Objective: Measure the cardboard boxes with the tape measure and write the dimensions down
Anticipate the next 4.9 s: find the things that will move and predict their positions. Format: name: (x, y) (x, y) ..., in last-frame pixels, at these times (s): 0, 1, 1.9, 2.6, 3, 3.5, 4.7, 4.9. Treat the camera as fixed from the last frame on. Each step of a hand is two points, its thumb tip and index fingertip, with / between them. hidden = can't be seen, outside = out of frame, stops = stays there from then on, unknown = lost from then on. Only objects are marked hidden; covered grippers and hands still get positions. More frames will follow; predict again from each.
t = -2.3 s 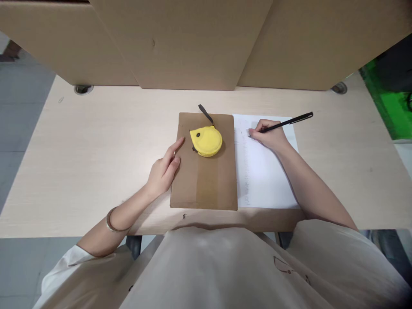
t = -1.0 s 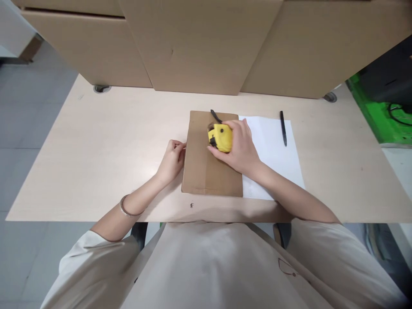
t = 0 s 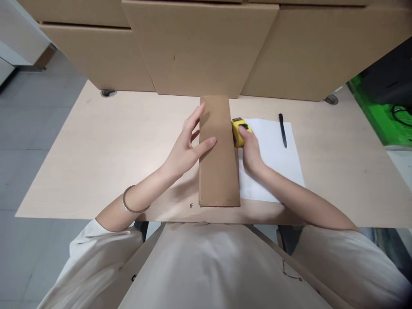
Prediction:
small cardboard box: (218, 151) (219, 152) (220, 155) (221, 154) (193, 153) hidden (219, 166) (219, 165)
yellow tape measure: hidden hidden (252, 95) (253, 96) (262, 112) (249, 123) (259, 123) (260, 123)
left hand: (218, 139)/(209, 106) (198, 76)/(195, 98) (206, 93)/(216, 99) (200, 87)/(209, 93) (185, 124)/(180, 102) unknown

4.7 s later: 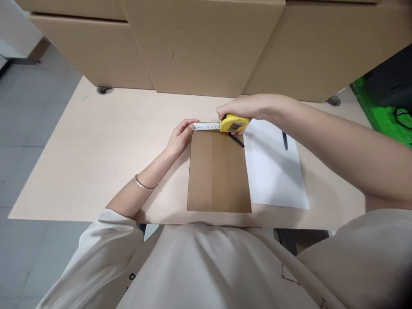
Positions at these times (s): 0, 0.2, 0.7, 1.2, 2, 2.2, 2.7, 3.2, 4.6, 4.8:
small cardboard box: (219, 167) (219, 167) (218, 167) (219, 166) (208, 152) (206, 148) (212, 156) stops
yellow tape measure: (260, 124) (261, 124) (258, 129) (263, 126) (270, 134) (280, 169) (280, 151) (238, 132) (273, 140) (273, 140)
left hand: (195, 124)/(198, 123) (195, 124)/(198, 123) (195, 123)/(198, 123) (181, 144)/(180, 128) unknown

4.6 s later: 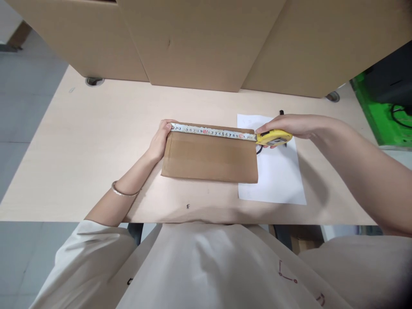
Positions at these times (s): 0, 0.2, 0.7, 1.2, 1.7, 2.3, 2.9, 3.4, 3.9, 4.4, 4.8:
small cardboard box: (210, 154) (211, 153) (210, 153) (209, 152) (214, 153) (215, 161) (211, 152) stops
yellow tape measure: (274, 137) (273, 137) (267, 129) (219, 125) (250, 135) (204, 114) (212, 130) stops
black pen: (283, 127) (283, 127) (283, 127) (283, 127) (283, 127) (283, 127) (283, 127) (283, 127) (285, 107) (281, 118) (283, 124)
left hand: (169, 121)/(177, 126) (169, 121)/(177, 126) (162, 117)/(176, 119) (162, 169)/(165, 123) (167, 175)/(168, 120) (215, 203)/(194, 167) (219, 205)/(196, 167) (236, 210)/(254, 193) (238, 192)/(246, 181) (260, 173)/(252, 161) (256, 171)/(255, 153)
right hand: (252, 134)/(258, 141) (254, 134)/(259, 142) (248, 124)/(257, 133) (209, 126)/(212, 120) (242, 124)/(244, 121) (195, 108)/(194, 110) (223, 121)/(225, 107) (273, 132)/(276, 139) (267, 122)/(267, 128) (243, 129)/(253, 130) (245, 132)/(257, 134)

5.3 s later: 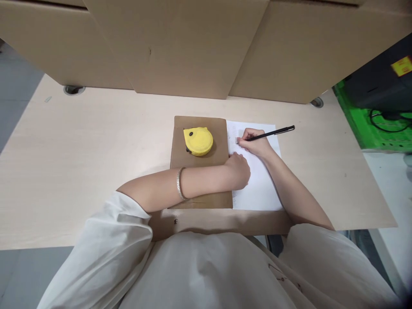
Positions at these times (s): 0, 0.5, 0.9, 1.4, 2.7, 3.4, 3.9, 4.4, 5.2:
small cardboard box: (201, 161) (201, 161) (201, 161) (201, 161) (201, 161) (201, 161) (201, 161) (206, 158) (215, 164)
yellow tape measure: (198, 141) (198, 141) (198, 141) (198, 141) (198, 141) (198, 141) (217, 138) (237, 141) (246, 131)
black pen: (268, 134) (270, 134) (268, 136) (270, 133) (246, 122) (255, 130) (265, 139) stops
left hand: (245, 180)/(242, 168) (243, 180)/(243, 168) (244, 181)/(245, 170) (244, 181)/(242, 171) (240, 180)/(244, 168) (167, 165)/(177, 166) (171, 162)/(174, 149) (174, 158)/(177, 146) (209, 175)/(210, 143)
right hand: (235, 142)/(247, 143) (238, 141)/(249, 142) (234, 142)/(246, 144) (236, 141)/(248, 143) (243, 139)/(253, 144) (237, 127)/(240, 121) (204, 146)/(214, 132) (244, 133)/(226, 135) (259, 115)/(230, 123)

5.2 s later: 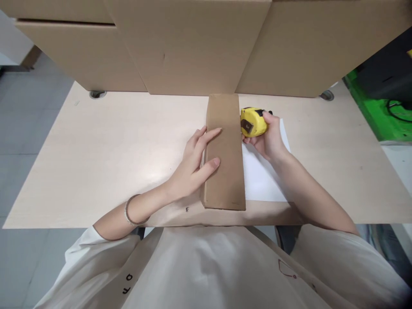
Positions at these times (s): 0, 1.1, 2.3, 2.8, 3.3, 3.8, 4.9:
small cardboard box: (224, 152) (223, 153) (224, 155) (194, 151) (210, 160) stops
yellow tape measure: (254, 123) (272, 103) (262, 104) (260, 124) (249, 134) (232, 121) (257, 119)
left hand: (219, 159)/(219, 133) (213, 89)/(202, 102) (209, 92)/(214, 93) (187, 121)/(184, 99) (191, 141)/(194, 131) (185, 134)/(187, 122) (188, 123)/(190, 119)
right hand: (265, 106)/(238, 117) (254, 70)/(254, 78) (238, 99)/(240, 110) (252, 108)/(250, 119) (237, 122)/(237, 131) (210, 119)/(218, 121) (238, 116)/(242, 124)

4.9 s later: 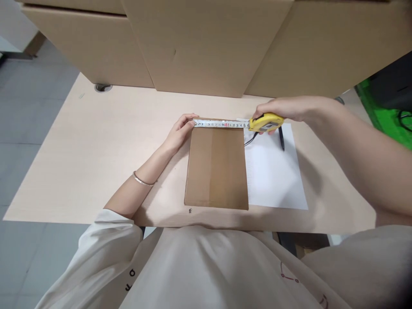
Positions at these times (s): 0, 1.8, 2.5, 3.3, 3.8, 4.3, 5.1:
small cardboard box: (217, 164) (208, 147) (213, 150) stops
yellow tape measure: (266, 123) (284, 138) (288, 174) (242, 127) (280, 128) (278, 129) (274, 131)
left hand: (195, 122)/(196, 119) (155, 160)/(161, 142) (181, 138)/(178, 117) (175, 125)/(182, 122) stops
right hand: (247, 118)/(250, 127) (279, 118)/(269, 129) (270, 159)/(267, 172) (220, 125)/(233, 125) (262, 122)/(266, 134) unknown

